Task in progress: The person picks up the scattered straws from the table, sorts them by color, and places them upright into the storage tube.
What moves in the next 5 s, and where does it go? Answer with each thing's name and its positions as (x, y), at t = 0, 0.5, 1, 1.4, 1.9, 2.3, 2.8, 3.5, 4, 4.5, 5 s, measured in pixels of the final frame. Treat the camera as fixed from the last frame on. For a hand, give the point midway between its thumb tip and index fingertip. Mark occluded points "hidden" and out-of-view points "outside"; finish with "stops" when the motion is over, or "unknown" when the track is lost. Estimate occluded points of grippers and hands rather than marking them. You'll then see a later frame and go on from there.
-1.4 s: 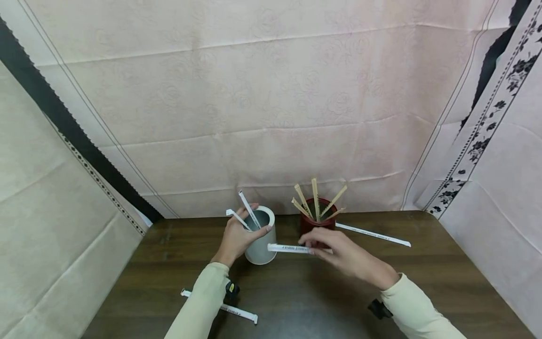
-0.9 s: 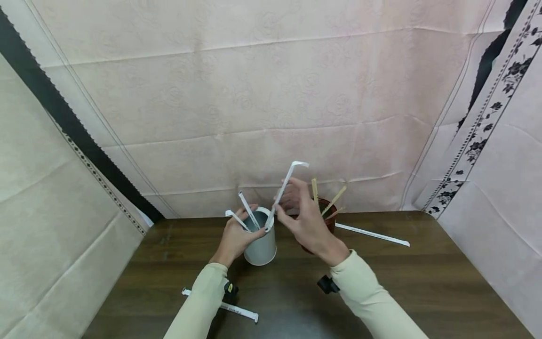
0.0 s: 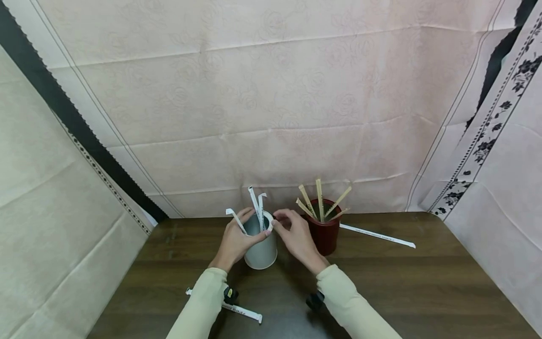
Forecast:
white paper-wrapped straw: (377, 235) (377, 235) (377, 235) (377, 235) (369, 238) (371, 223) (346, 178) (261, 220) (260, 231) stops
left hand: (261, 219) (260, 220) (261, 219) (260, 219) (261, 219) (261, 219) (262, 219) (261, 220) (260, 221) (259, 220) (246, 213)
right hand: (272, 219) (354, 212) (376, 221) (371, 227) (367, 238) (372, 225) (344, 186) (255, 225) (266, 218) (262, 225) (251, 221)

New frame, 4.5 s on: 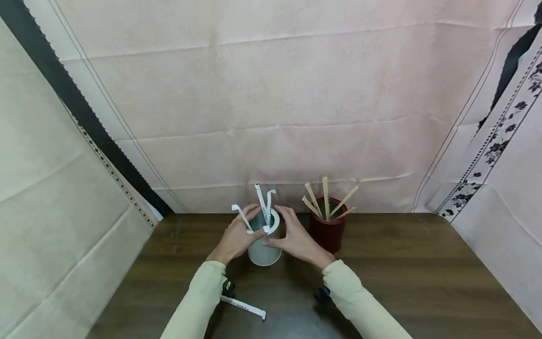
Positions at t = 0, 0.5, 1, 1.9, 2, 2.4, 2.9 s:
white paper-wrapped straw: (229, 300) (229, 300) (229, 300) (234, 297) (240, 288) (235, 228) (234, 213)
left hand: (264, 217) (252, 210) (234, 260) (237, 295) (243, 288) (243, 235) (234, 212)
right hand: (267, 223) (256, 219) stops

